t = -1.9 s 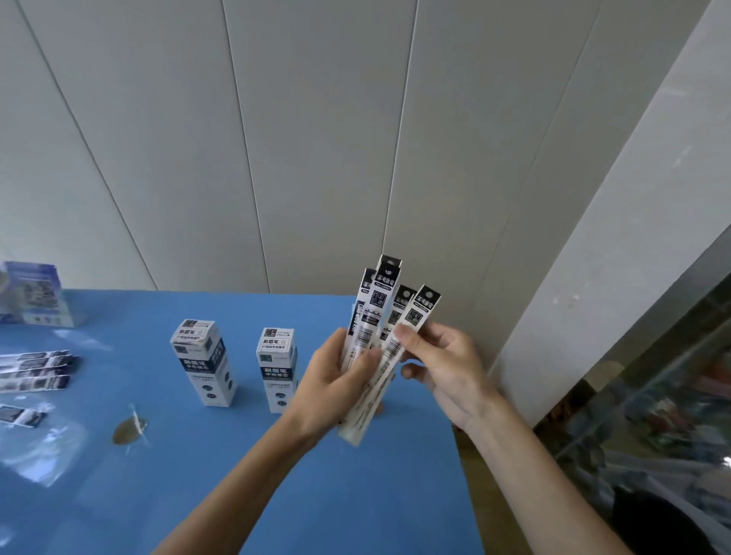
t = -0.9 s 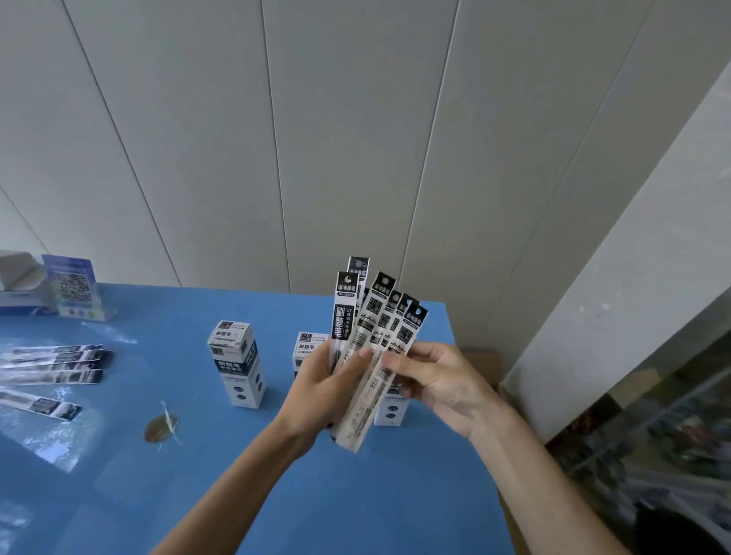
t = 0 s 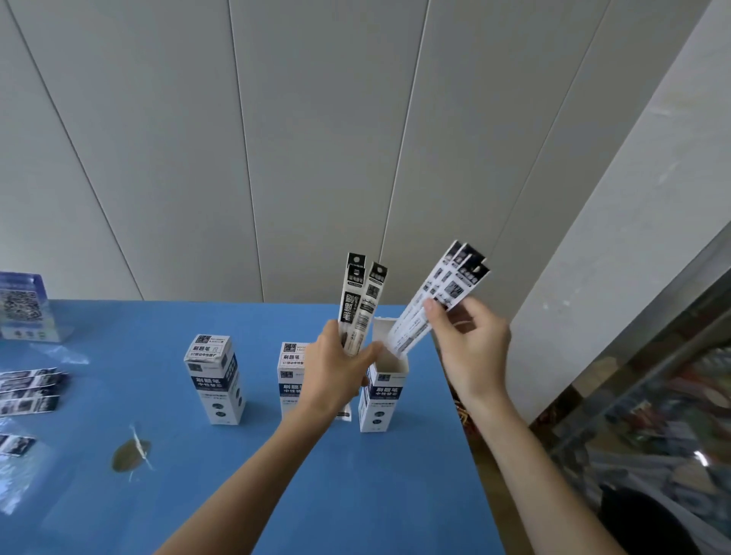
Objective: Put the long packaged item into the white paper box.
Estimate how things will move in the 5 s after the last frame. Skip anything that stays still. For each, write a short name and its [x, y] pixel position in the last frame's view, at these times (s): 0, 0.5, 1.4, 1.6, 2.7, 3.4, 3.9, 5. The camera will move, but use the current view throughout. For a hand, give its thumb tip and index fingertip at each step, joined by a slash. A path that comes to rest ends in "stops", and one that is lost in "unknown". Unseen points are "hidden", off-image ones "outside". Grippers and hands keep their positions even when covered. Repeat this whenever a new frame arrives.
bunch of black-and-white pen refill packets: [356, 315] [347, 321] [382, 352] [391, 356] [376, 345] [360, 335] [359, 333] [430, 320]
small bunch of pen refill packets: [436, 300] [384, 343] hidden hidden hidden hidden hidden hidden
small bunch of pen refill packets: hidden hidden hidden hidden [426, 367] [428, 323] [390, 358] hidden
left hand: [380, 341]/[357, 343] [363, 351]/[351, 347] [377, 365]/[377, 393] [387, 370]/[393, 400] [389, 357]/[375, 367] [374, 349]/[356, 335] [378, 345]/[360, 338] [393, 380]/[383, 337]
right hand: [429, 300]/[432, 314] [374, 350]/[388, 318] [391, 356]/[386, 356] [401, 362]/[394, 362] [420, 359]/[426, 356] [417, 319]/[425, 324] [385, 349]/[398, 320] [420, 317]/[427, 330]

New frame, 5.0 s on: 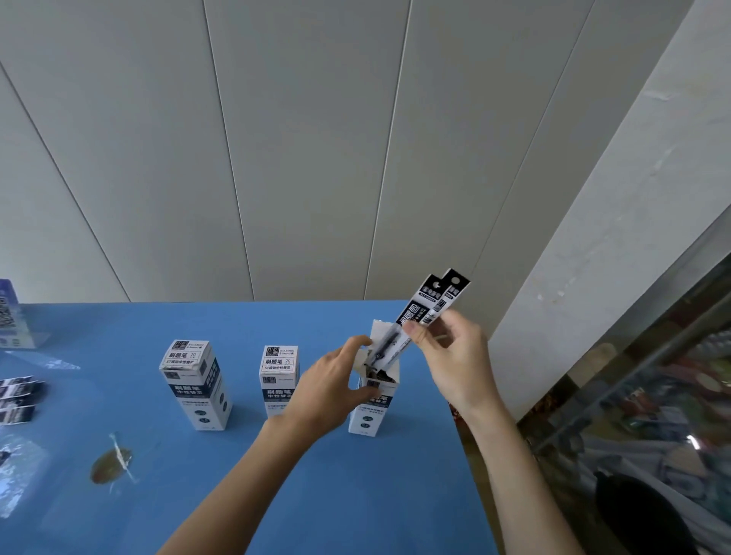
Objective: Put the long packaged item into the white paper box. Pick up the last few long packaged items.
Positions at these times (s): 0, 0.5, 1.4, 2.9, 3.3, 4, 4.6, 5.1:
stack of black-and-white pen refill packets: [15, 413] [15, 413] [15, 413] [15, 413] [15, 413] [1, 437] outside outside
left hand: [380, 382]/[369, 337] [376, 380]/[361, 344] [384, 380]/[360, 332] outside outside outside outside outside
right hand: [405, 318]/[413, 332] [397, 323]/[401, 331] [383, 363]/[382, 341] outside outside [32, 423]/[59, 397] outside/[2, 382] [1, 400]/[28, 386]

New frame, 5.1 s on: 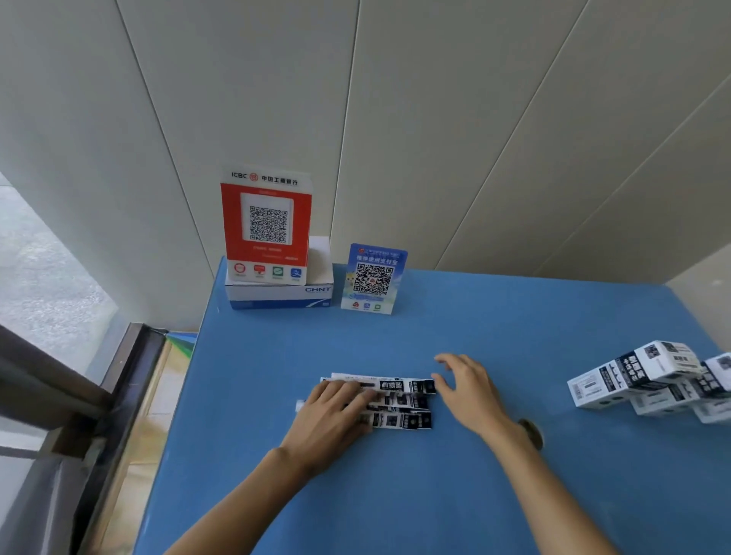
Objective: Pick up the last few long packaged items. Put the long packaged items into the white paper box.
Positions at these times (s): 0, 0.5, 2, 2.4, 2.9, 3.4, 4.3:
fanned bunch of pen refill packets: [383, 386] [374, 389] [397, 397] [434, 427] [497, 468] [604, 536] outside
stack of black-and-white pen refill packets: [371, 415] [363, 423] [354, 438] [356, 437] [377, 455] [416, 477] [719, 477]
left hand: [368, 425]/[371, 393] [363, 430]/[352, 416] [341, 442]/[345, 439] [313, 511]/[332, 474] [318, 510]/[358, 464] outside/[405, 544] outside
right hand: [435, 372]/[437, 358] [409, 394]/[413, 377] [437, 415]/[428, 406] [470, 453]/[461, 453] [529, 493]/[526, 484] [646, 552]/[670, 528] outside

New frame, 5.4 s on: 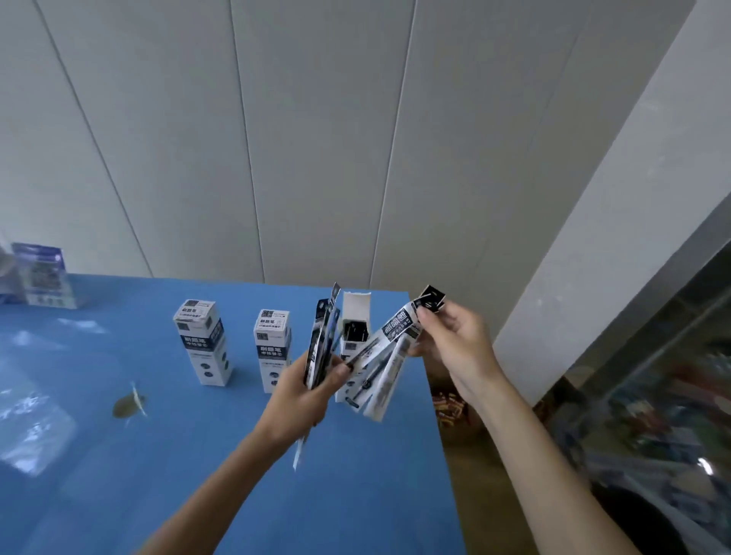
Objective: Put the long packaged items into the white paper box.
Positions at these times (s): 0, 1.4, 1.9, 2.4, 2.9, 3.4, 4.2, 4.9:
fanned bunch of pen refill packets: [386, 346] [410, 263] [410, 297] [392, 288] [359, 316] hidden hidden hidden
stack of black-and-white pen refill packets: [319, 355] [325, 300] [320, 316] [324, 320] [320, 319] [321, 320] [320, 313] [353, 342]
left hand: [347, 364]/[340, 372] [350, 320]/[336, 305] [348, 332]/[333, 322] [350, 332]/[335, 328] [346, 331]/[333, 327] [348, 333]/[333, 330] [346, 322]/[341, 322] [366, 350]/[366, 370]
right hand: [419, 313]/[411, 313] [408, 258]/[414, 271] [413, 296]/[412, 300] [390, 292]/[415, 307] [356, 335]/[357, 289] [363, 331]/[359, 333] [353, 302]/[354, 295] [386, 306]/[380, 322]

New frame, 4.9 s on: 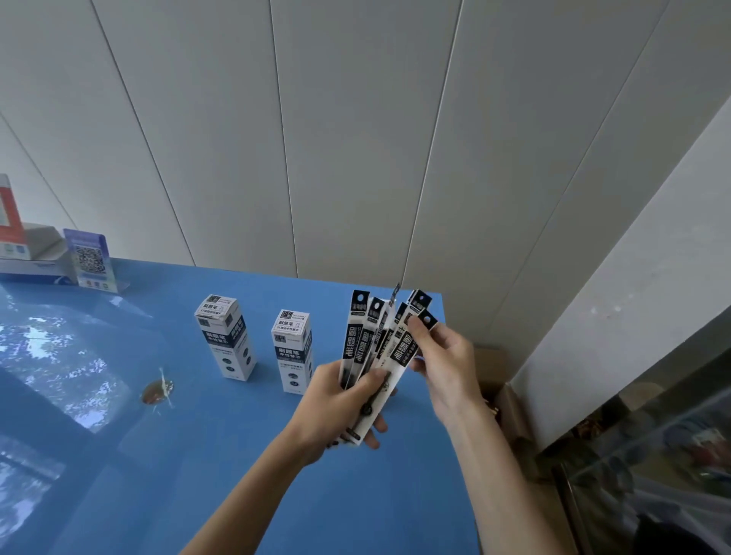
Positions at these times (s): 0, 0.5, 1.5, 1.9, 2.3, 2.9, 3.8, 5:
stack of black-and-white pen refill packets: [371, 355] [358, 357] [320, 309] [334, 308] stops
pair of pen refill packets: hidden [395, 371] [471, 298] [404, 293] [405, 288] [389, 298] [384, 319] hidden
left hand: [383, 367]/[383, 387] [380, 376]/[376, 388] [342, 325]/[337, 337] [361, 330]/[341, 328] [355, 332]/[340, 331] [357, 333]/[342, 331] [354, 334]/[342, 332] [362, 327]/[350, 335]
right hand: [409, 318]/[403, 334] [388, 354]/[388, 356] [462, 294]/[468, 297] [396, 296]/[398, 296] [398, 290]/[410, 305] [382, 303]/[392, 308] [375, 332]/[378, 324] [362, 307]/[370, 293]

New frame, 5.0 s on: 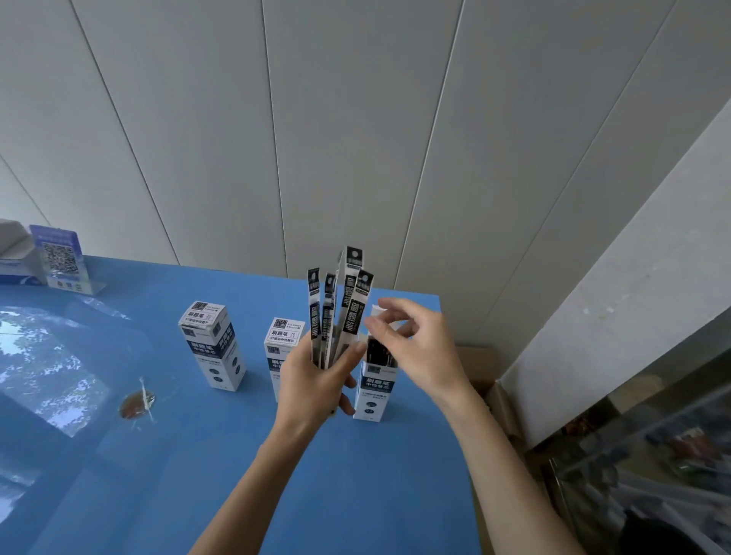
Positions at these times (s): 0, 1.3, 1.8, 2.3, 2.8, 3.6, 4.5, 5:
stack of black-and-white pen refill packets: [337, 320] [339, 325] [338, 323] [336, 327] [332, 329] [332, 330] [354, 334] [388, 356]
pair of pen refill packets: hidden [436, 305] [418, 294] [379, 333] [381, 350] hidden hidden hidden
left hand: [365, 341]/[352, 349] [368, 347]/[352, 342] [362, 344]/[353, 341] [364, 347]/[354, 346] [360, 350]/[350, 347] [361, 351]/[351, 350] [382, 357]/[364, 385] [412, 395]/[403, 407]
right hand: [366, 320]/[373, 303] [415, 315]/[415, 320] [398, 303]/[399, 311] [364, 353]/[376, 312] [377, 347]/[376, 338] [385, 350]/[373, 349] [353, 334]/[358, 330] [379, 361]/[378, 360]

